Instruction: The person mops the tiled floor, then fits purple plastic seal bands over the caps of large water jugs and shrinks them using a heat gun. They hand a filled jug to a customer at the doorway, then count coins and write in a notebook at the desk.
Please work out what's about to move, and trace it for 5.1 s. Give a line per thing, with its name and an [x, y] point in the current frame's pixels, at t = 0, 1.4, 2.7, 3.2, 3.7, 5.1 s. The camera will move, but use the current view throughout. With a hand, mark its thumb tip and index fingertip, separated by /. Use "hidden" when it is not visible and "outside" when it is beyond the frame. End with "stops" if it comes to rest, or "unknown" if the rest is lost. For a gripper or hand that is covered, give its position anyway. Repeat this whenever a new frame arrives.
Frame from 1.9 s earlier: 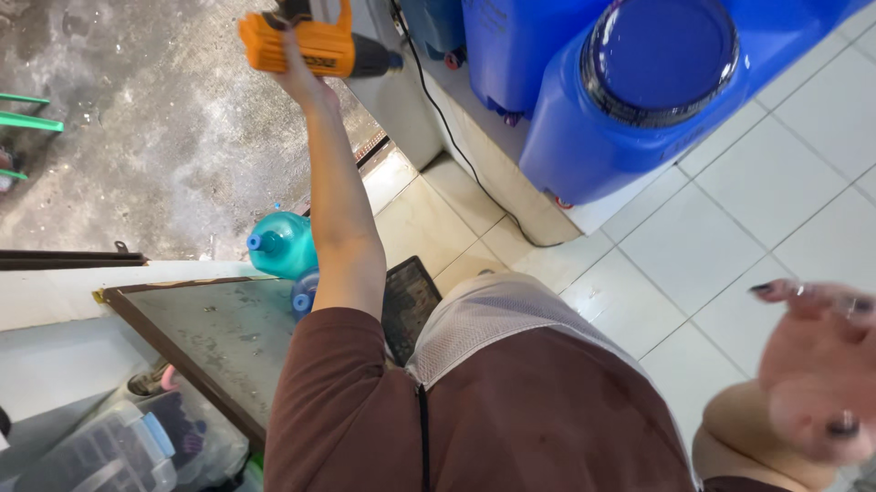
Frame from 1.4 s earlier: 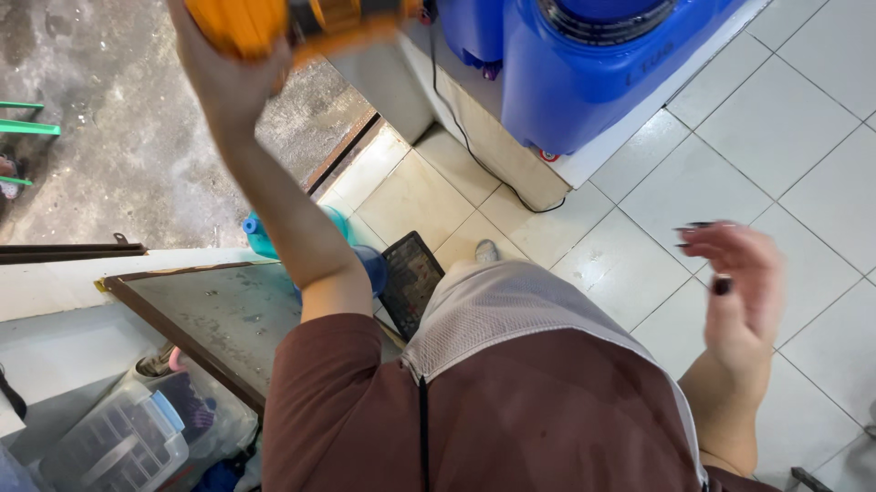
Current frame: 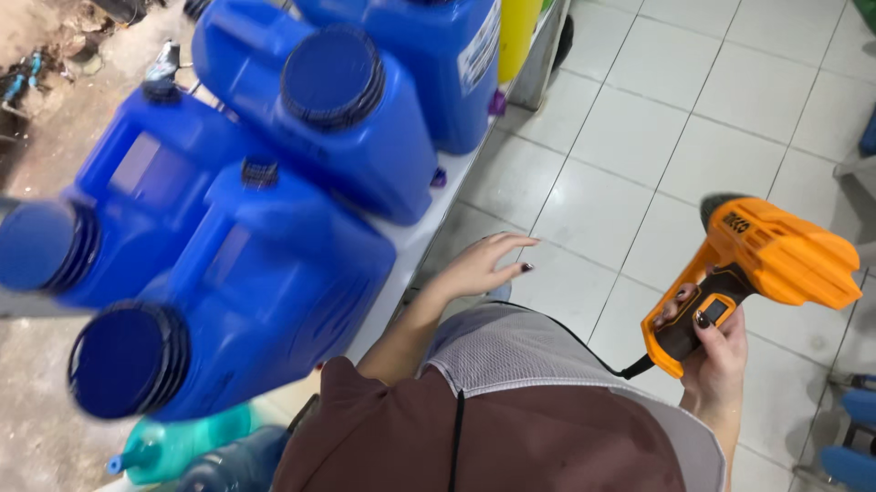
orange heat gun: [760, 260] [557, 153] [489, 151] [487, 154] [494, 153] [494, 169]
left hand: [522, 271]/[535, 243] [408, 201]/[411, 196] [400, 167]/[416, 174] [395, 172]/[413, 175] [402, 174]/[420, 182] [402, 180]/[419, 191]
right hand: [696, 326]/[706, 282] [597, 174]/[591, 168] [522, 180]/[511, 173] [520, 181]/[510, 175] [527, 181]/[517, 176] [528, 192]/[521, 187]

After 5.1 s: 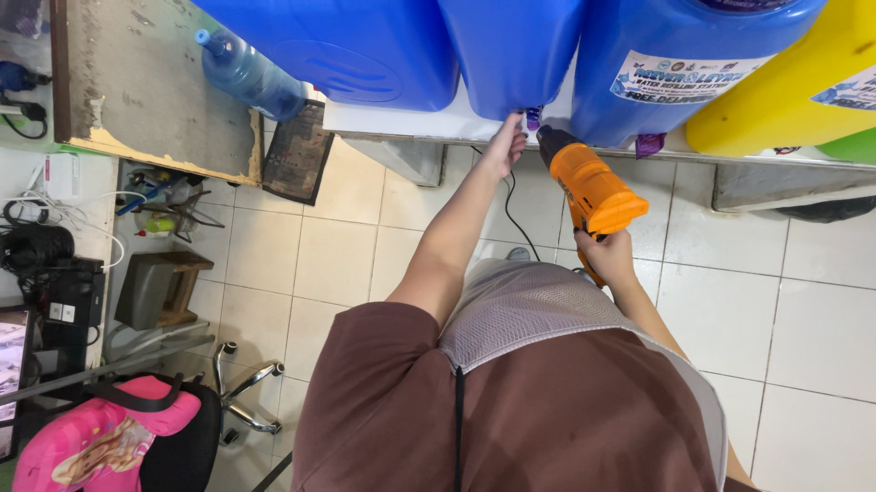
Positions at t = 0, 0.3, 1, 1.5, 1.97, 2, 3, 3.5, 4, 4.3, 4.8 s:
orange heat gun: [593, 187] [588, 188] [687, 240] [746, 209] [720, 175] [719, 176] [671, 196] [698, 202] [862, 234] [804, 232] outside
left hand: [532, 89]/[530, 115] [491, 133]/[505, 147] [629, 145]/[625, 152] [630, 110]/[635, 110] [605, 110]/[637, 99] [604, 112]/[635, 101] [570, 158]/[584, 147] [613, 163]/[624, 159] [766, 136]/[761, 140] [703, 159]/[699, 159] [700, 70]/[692, 29]
right hand: [578, 232]/[583, 223] [582, 234]/[586, 223] [670, 284]/[678, 276] [730, 261]/[738, 240] [712, 226]/[714, 208] [711, 226]/[714, 208] [687, 238]/[703, 207] [714, 247]/[727, 224] [829, 281]/[842, 259] [792, 280]/[804, 261] outside

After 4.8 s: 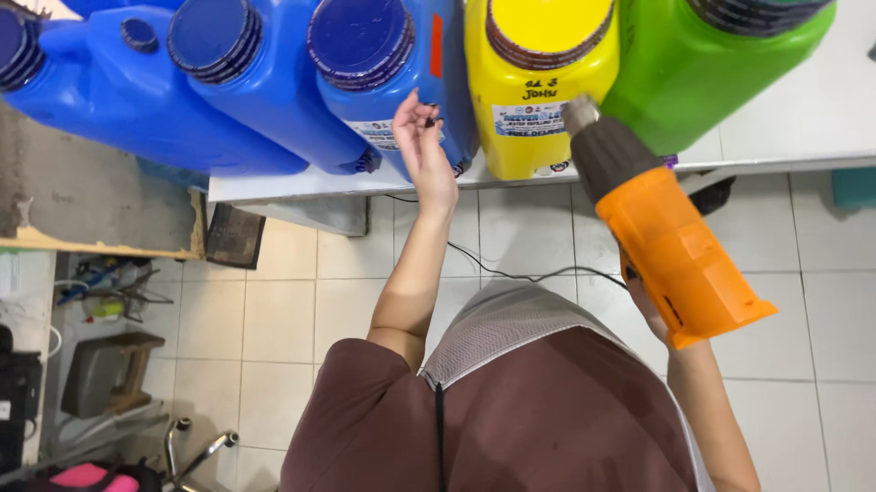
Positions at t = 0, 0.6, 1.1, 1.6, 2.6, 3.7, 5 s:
orange heat gun: [664, 239] [743, 286] [806, 212] [754, 170] [705, 202] [643, 257] outside
left hand: [434, 123]/[418, 96] [528, 202]/[542, 188] [666, 185]/[647, 144] [664, 171]/[633, 134] [566, 217]/[541, 210] outside [607, 229]/[563, 131]
right hand: [634, 270]/[637, 243] [712, 331]/[724, 320] [776, 264]/[780, 246] [752, 224]/[751, 217] [734, 242]/[731, 220] [614, 230]/[611, 231] [813, 243]/[821, 222]

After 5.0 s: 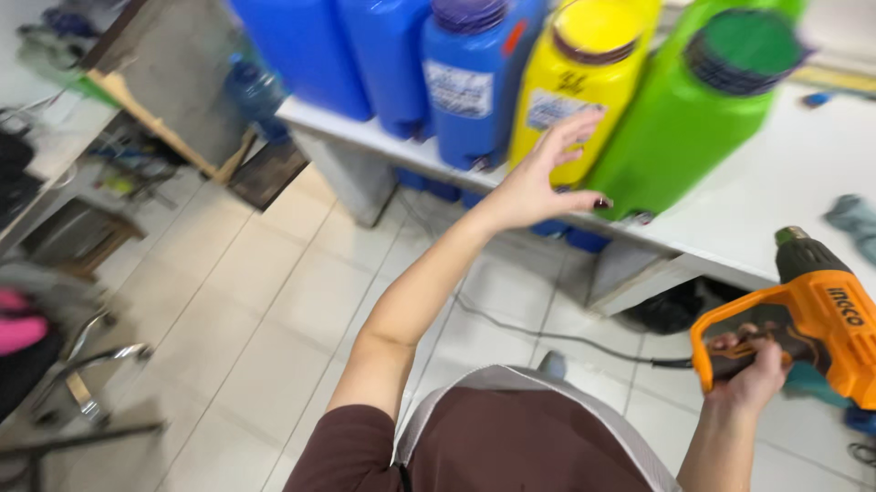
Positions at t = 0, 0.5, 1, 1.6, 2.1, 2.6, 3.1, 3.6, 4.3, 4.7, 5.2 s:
orange heat gun: [819, 321] [858, 251] [830, 234] [783, 229] [843, 225] [837, 231] [850, 242] [871, 224] outside outside outside
left hand: [596, 204]/[591, 115] [697, 105]/[724, 28] [683, 112]/[699, 45] [643, 75]/[637, 52] [646, 49]/[637, 37] [624, 72]/[622, 54] [641, 74]/[630, 60] [662, 24]/[648, 36] outside outside outside
right hand: [754, 340]/[764, 326] [791, 317]/[807, 285] [769, 305]/[785, 263] [748, 287]/[759, 264] [784, 295]/[795, 273] [792, 298]/[800, 273] [804, 312]/[808, 283] [821, 304]/[822, 269] [866, 203]/outside [875, 160]/[875, 123] outside

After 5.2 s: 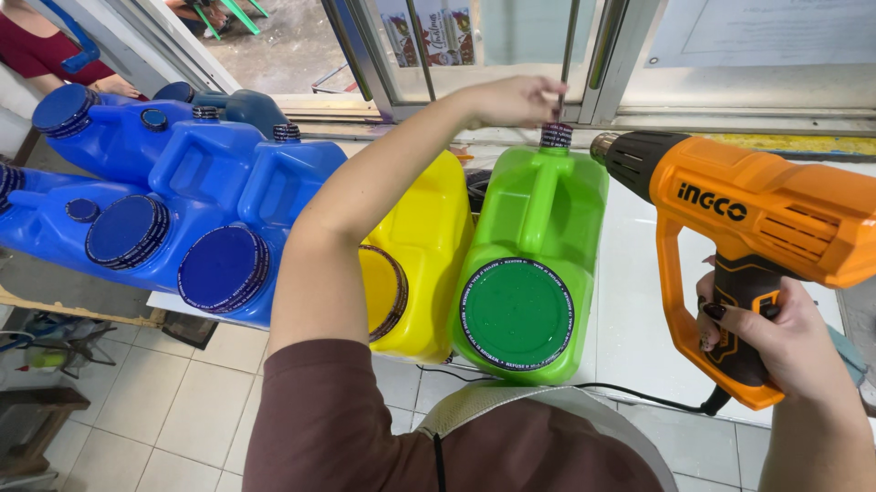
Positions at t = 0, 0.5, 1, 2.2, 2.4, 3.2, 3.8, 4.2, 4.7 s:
orange heat gun: [742, 212] [730, 209] [750, 225] [752, 349] [753, 372] [584, 387] [160, 250] [132, 219] [100, 141]
left hand: [562, 115]/[567, 100] [558, 71]/[554, 89] [608, 88]/[614, 121] [428, 135]/[421, 132] [343, 147]/[330, 130] [344, 272]/[262, 251] [62, 283]/[83, 247] [25, 251]/[31, 222] [23, 118]/[27, 103]
right hand: [722, 322]/[714, 272] [716, 319]/[708, 271] [756, 352]/[748, 303] [741, 351]/[748, 294] [745, 377]/[748, 314] [621, 466]/[573, 367] [67, 380]/[31, 290] [66, 334]/[47, 280] [275, 355]/[268, 300]

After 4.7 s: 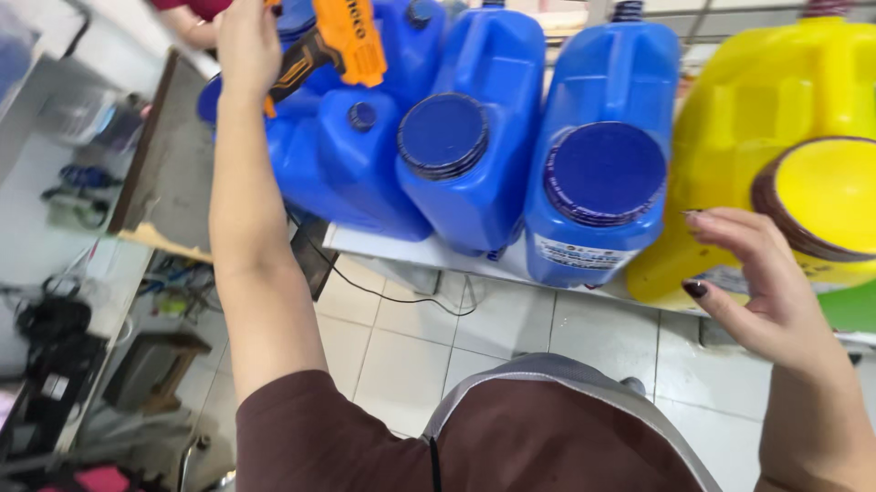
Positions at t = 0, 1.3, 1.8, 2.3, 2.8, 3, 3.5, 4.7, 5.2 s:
orange heat gun: [339, 38] [365, 55] [365, 55] [365, 55] [365, 55] hidden hidden hidden hidden
green water jug: [851, 307] [851, 307] [851, 307] [851, 307] [851, 307] outside outside hidden hidden
white tray of purple seal bands: [757, 112] [757, 112] [757, 112] [757, 112] [757, 112] [757, 112] [757, 112] [773, 116] [650, 100]
left hand: outside [617, 241]/[659, 163] [622, 238]/[660, 164] [607, 237]/[639, 157] [782, 377]/[767, 329] [823, 388]/[785, 329] [837, 349]/[816, 318] [843, 137]/[823, 93] [710, 101]/[680, 88]
right hand: [673, 284]/[683, 211] [756, 237]/[820, 157] outside outside outside outside outside unknown

